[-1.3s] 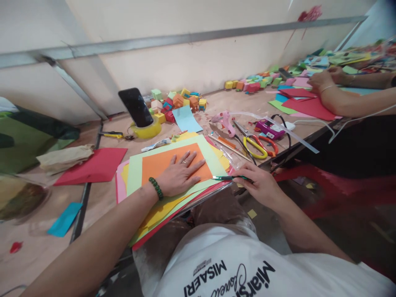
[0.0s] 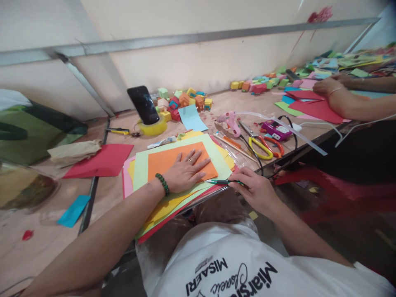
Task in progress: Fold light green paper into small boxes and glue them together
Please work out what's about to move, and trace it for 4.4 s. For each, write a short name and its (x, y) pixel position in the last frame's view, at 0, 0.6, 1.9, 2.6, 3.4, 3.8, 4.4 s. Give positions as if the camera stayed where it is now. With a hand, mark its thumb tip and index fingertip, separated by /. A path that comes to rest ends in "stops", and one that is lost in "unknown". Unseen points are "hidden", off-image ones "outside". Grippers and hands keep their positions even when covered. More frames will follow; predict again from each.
green craft knife: (224, 182) (217, 185) (203, 189) (197, 191) (184, 196) (177, 197) (205, 169)
left hand: (206, 172)/(209, 159) (204, 171)/(208, 156) (178, 173)/(184, 160) stops
right hand: (230, 182)/(226, 181) (222, 186)/(219, 184) (210, 190)/(209, 189) (203, 191)/(202, 189) (194, 195)/(194, 194) (185, 197)/(187, 196) (219, 174)/(215, 166)

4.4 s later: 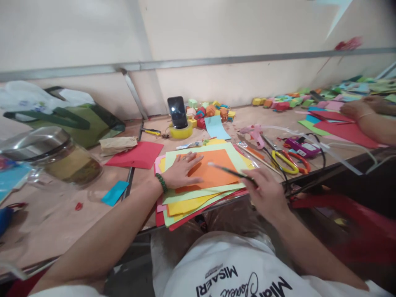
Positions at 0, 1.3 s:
left hand: (206, 182)/(204, 158) (203, 186)/(190, 187)
right hand: (246, 179)/(242, 172) (215, 169)/(221, 164)

